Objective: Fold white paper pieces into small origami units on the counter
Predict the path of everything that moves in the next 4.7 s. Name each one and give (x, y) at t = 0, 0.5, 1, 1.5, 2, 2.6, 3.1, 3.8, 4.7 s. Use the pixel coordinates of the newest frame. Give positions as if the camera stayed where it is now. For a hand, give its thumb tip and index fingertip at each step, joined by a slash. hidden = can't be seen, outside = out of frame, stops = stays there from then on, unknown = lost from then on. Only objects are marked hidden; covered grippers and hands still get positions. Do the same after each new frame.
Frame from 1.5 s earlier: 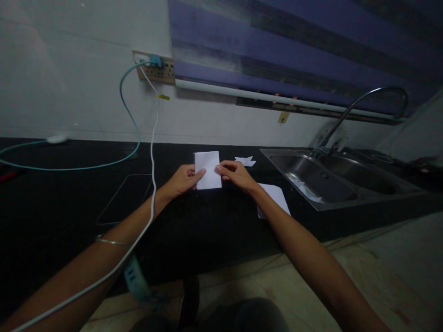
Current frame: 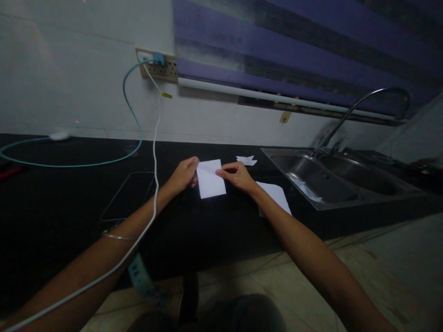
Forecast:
small folded white paper: (210, 179) (213, 173) (212, 175) (215, 176) (217, 171) (213, 172) (215, 171) (214, 173) (215, 181)
left hand: (202, 158)/(199, 170) (206, 165)/(202, 171) (204, 170)/(208, 166) (212, 170)/(215, 182) (205, 166)/(214, 168) (203, 168)/(206, 166) (204, 159)/(209, 169) (212, 169)/(211, 178) (213, 173)/(210, 185)
right hand: (217, 172)/(218, 177) (220, 167)/(225, 176) (220, 166)/(217, 162) (222, 167)/(216, 164) (222, 167)/(219, 163) (220, 167)/(216, 161) (221, 166)/(217, 163) (216, 170)/(214, 164) (213, 173)/(211, 175)

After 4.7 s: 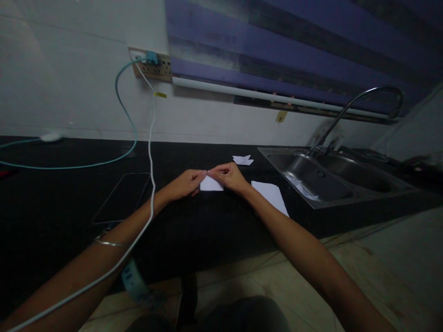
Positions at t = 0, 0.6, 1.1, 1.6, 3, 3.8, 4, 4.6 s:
small folded white paper: (211, 182) (212, 172) (209, 178) (208, 178) (213, 168) stops
left hand: (208, 173)/(206, 185) (210, 175)/(199, 189) (204, 171)/(196, 182) (205, 171)/(204, 177) (207, 169)/(210, 167) (212, 174)/(211, 177) (212, 173)/(211, 179) (215, 173)/(209, 186)
right hand: (208, 173)/(207, 175) (214, 166)/(212, 168) (210, 172)/(207, 163) (202, 188)/(202, 169) (213, 165)/(214, 166) (213, 165)/(215, 164) stops

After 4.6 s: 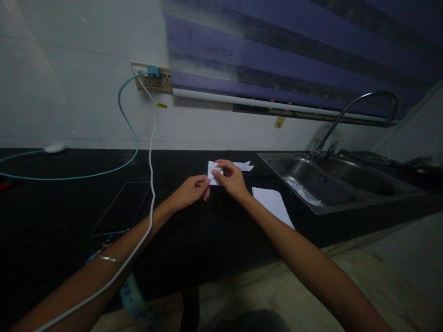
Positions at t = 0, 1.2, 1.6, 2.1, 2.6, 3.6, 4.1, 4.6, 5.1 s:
small folded white paper: (215, 173) (214, 172) (213, 172) (213, 166) (207, 176) (207, 184) (208, 185) (209, 184) (205, 185)
left hand: (216, 181)/(210, 194) (210, 176)/(206, 192) (209, 175)/(204, 191) (202, 168)/(205, 173) (205, 174)/(204, 182) (202, 174)/(202, 177) (203, 176)/(203, 178) stops
right hand: (212, 171)/(217, 169) (212, 174)/(214, 167) (216, 167)/(215, 175) (217, 167)/(214, 177) (215, 176)/(210, 161) (212, 177)/(206, 174) (211, 180)/(204, 177) (214, 179)/(207, 175) (210, 187)/(201, 184)

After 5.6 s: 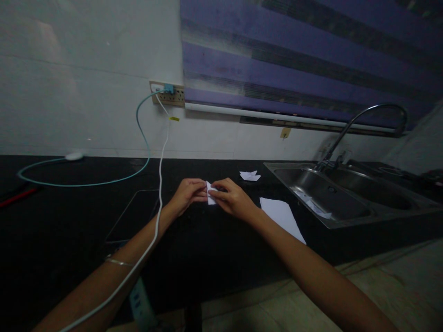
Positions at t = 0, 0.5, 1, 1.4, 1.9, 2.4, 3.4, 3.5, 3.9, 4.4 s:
left hand: (209, 185)/(208, 187) (209, 185)/(209, 188) (211, 187)/(209, 190) (212, 184)/(210, 190) (213, 185)/(211, 189) (212, 187)/(211, 189) (211, 187)/(212, 192) (211, 187)/(212, 192) (211, 187)/(213, 191) (218, 191)/(210, 205)
right hand: (217, 197)/(208, 193) (215, 199)/(207, 194) (215, 201)/(207, 198) (215, 201)/(208, 198) (215, 201)/(207, 198) (215, 201)/(208, 198) (213, 193)/(214, 198) (213, 194)/(214, 197) (213, 194)/(214, 194) (217, 189)/(217, 190)

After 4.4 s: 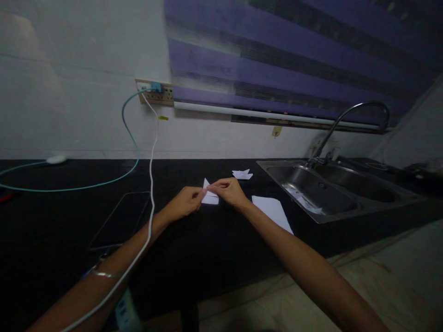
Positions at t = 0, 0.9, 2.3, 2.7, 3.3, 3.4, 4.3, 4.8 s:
small folded white paper: (209, 194) (204, 195) (209, 187) (210, 184) (207, 181) (206, 181) (205, 186) (202, 183)
left hand: (209, 191)/(202, 206) (203, 185)/(196, 200) (206, 190)/(209, 187) (205, 184)/(208, 185) (205, 185)/(208, 181) (205, 184)/(207, 180) (208, 186)/(201, 205) (204, 182)/(202, 197)
right hand: (208, 189)/(209, 190) (209, 198)/(210, 196) (213, 183)/(211, 175) (212, 188)/(210, 175) (211, 186)/(210, 174) (211, 186)/(210, 174) (210, 185)/(206, 177) (205, 193)/(203, 179)

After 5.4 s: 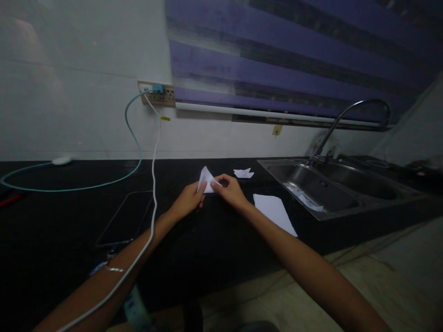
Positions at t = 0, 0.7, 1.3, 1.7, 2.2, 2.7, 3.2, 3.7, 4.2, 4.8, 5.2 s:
small folded white paper: (208, 182) (209, 193) (211, 198) (211, 194) (211, 193) (211, 192) (210, 189) (210, 189) (211, 186) (209, 191) (208, 191)
left hand: (208, 182)/(205, 197) (209, 188)/(208, 181) (211, 200)/(206, 197) (210, 195)/(208, 197) (209, 196)/(207, 195) (208, 193)/(208, 194) (205, 190)/(208, 184) (207, 188)/(210, 184) (200, 184)/(205, 180) (209, 191)/(210, 196) (209, 190)/(206, 200)
right hand: (212, 184)/(214, 183) (216, 190)/(214, 189) (214, 195)/(213, 192) (215, 193)/(214, 189) (214, 192)/(216, 189) (213, 191)/(212, 186) (217, 189)/(212, 184) (215, 188)/(211, 183) (217, 187)/(212, 183) (218, 192)/(210, 187) (216, 186)/(213, 178)

